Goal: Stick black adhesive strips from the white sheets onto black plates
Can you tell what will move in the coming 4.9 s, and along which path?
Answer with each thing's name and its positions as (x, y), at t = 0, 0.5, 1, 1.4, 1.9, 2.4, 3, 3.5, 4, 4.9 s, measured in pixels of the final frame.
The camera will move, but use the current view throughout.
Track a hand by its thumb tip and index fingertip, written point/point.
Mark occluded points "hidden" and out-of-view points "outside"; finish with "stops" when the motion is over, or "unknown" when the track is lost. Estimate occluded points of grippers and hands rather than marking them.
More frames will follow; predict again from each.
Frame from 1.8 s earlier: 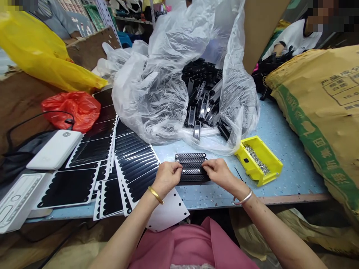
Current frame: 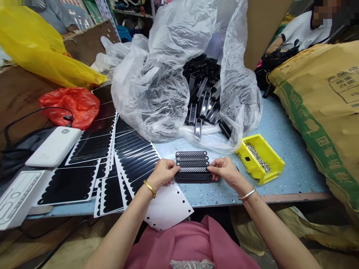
right hand: (205, 168)/(210, 171) (205, 168)/(210, 171) (205, 169)/(210, 172) (205, 168)/(210, 170) (206, 168)/(211, 171) (211, 165)/(211, 169) (209, 169)/(212, 171) (207, 170)/(213, 169) (209, 170)/(213, 169) (254, 162)/(257, 165)

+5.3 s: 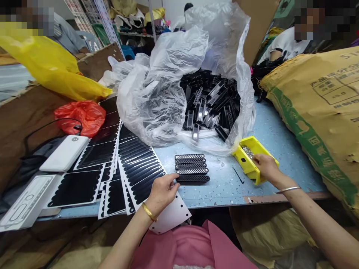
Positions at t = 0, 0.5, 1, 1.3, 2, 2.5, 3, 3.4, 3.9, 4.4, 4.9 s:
left hand: (177, 183)/(181, 177) (181, 179)/(182, 178) (181, 180)/(181, 180) (178, 179)/(179, 178) (180, 183)/(182, 177) (188, 179)/(191, 179) (185, 178)/(189, 177) (179, 175)/(172, 181) (182, 176)/(175, 182) stops

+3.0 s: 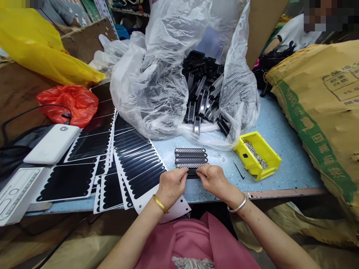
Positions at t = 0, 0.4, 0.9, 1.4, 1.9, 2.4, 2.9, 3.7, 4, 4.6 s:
left hand: (185, 173)/(189, 172) (179, 170)/(172, 175) (182, 171)/(175, 177) stops
right hand: (199, 171)/(195, 174) (201, 171)/(207, 172) (201, 169)/(208, 175) (205, 168)/(208, 175) (205, 168)/(210, 174) (205, 171)/(211, 175) (207, 169)/(211, 172) (205, 169)/(210, 171) (208, 167)/(211, 171) (209, 169)/(210, 174)

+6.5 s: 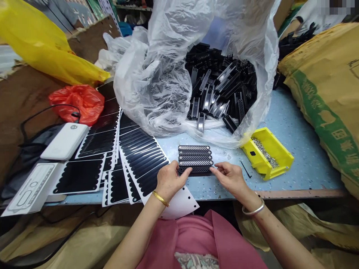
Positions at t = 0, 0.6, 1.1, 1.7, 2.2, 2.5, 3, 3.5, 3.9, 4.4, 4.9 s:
black perforated plate: (197, 170) (197, 169) (197, 169) (209, 169) stops
thin black pick tool: (246, 169) (246, 169) (246, 169) (242, 172) (224, 172) (223, 172) (222, 171) (218, 170) (217, 171) (233, 169) hidden
left hand: (188, 167)/(179, 173) (186, 167)/(179, 169) (181, 166)/(179, 171) (204, 169)/(207, 168) (209, 170)/(212, 168) (208, 169)/(212, 168) (209, 169)/(212, 167) (209, 169)/(212, 168) (209, 169)/(212, 167) (208, 168)/(211, 169) (178, 167)/(176, 164)
right hand: (212, 167)/(214, 167) (210, 167)/(211, 170) (218, 167)/(216, 167) (245, 174)/(243, 180) (228, 175)/(222, 175) (226, 174)/(220, 177) (225, 172)/(221, 179) (220, 171)/(218, 177) (219, 171)/(217, 175) (236, 169)/(233, 172) (215, 169)/(215, 169)

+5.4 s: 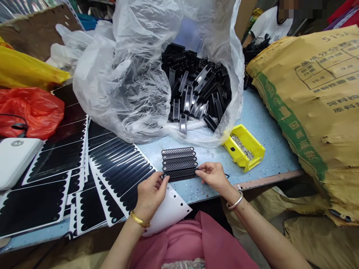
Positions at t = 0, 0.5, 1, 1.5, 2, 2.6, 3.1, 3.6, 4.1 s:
white sheet of black adhesive strips: (128, 174) (128, 174) (128, 174) (128, 174) (128, 174) (137, 184) (133, 186) stops
black adhesive strip: hidden hidden hidden hidden hidden (123, 235) (123, 235) (118, 234) (121, 227)
left hand: (168, 176)/(166, 176) (168, 176)/(167, 177) (168, 175)/(167, 178) (161, 180)/(165, 165) (142, 204)/(143, 196) (136, 232)/(142, 228) (124, 240)/(129, 234) (122, 237)/(131, 242) (126, 228)/(128, 247)
right hand: (195, 171)/(197, 171) (196, 171)/(199, 171) (195, 169)/(200, 171) (199, 176)/(192, 167) (227, 171)/(225, 160) (180, 200)/(176, 196) (146, 221)/(144, 217) (128, 232)/(130, 217) (125, 224)/(129, 216)

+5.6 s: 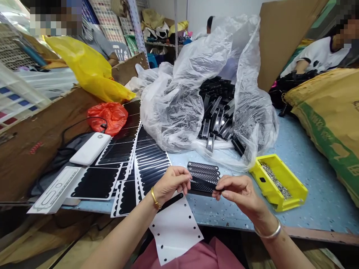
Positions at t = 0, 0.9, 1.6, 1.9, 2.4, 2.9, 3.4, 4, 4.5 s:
black adhesive strip: (203, 183) (207, 167) (202, 164) stops
left hand: (194, 174)/(192, 180) (192, 162)/(189, 165) (186, 162)/(191, 159) (187, 164)/(193, 162) (188, 164)/(192, 162) (188, 165)/(192, 163) (188, 166)/(192, 163) (189, 166)/(192, 163) (190, 161)/(191, 163)
right hand: (222, 194)/(217, 190) (224, 171)/(222, 172) (217, 164)/(221, 169) (214, 163)/(218, 168) stops

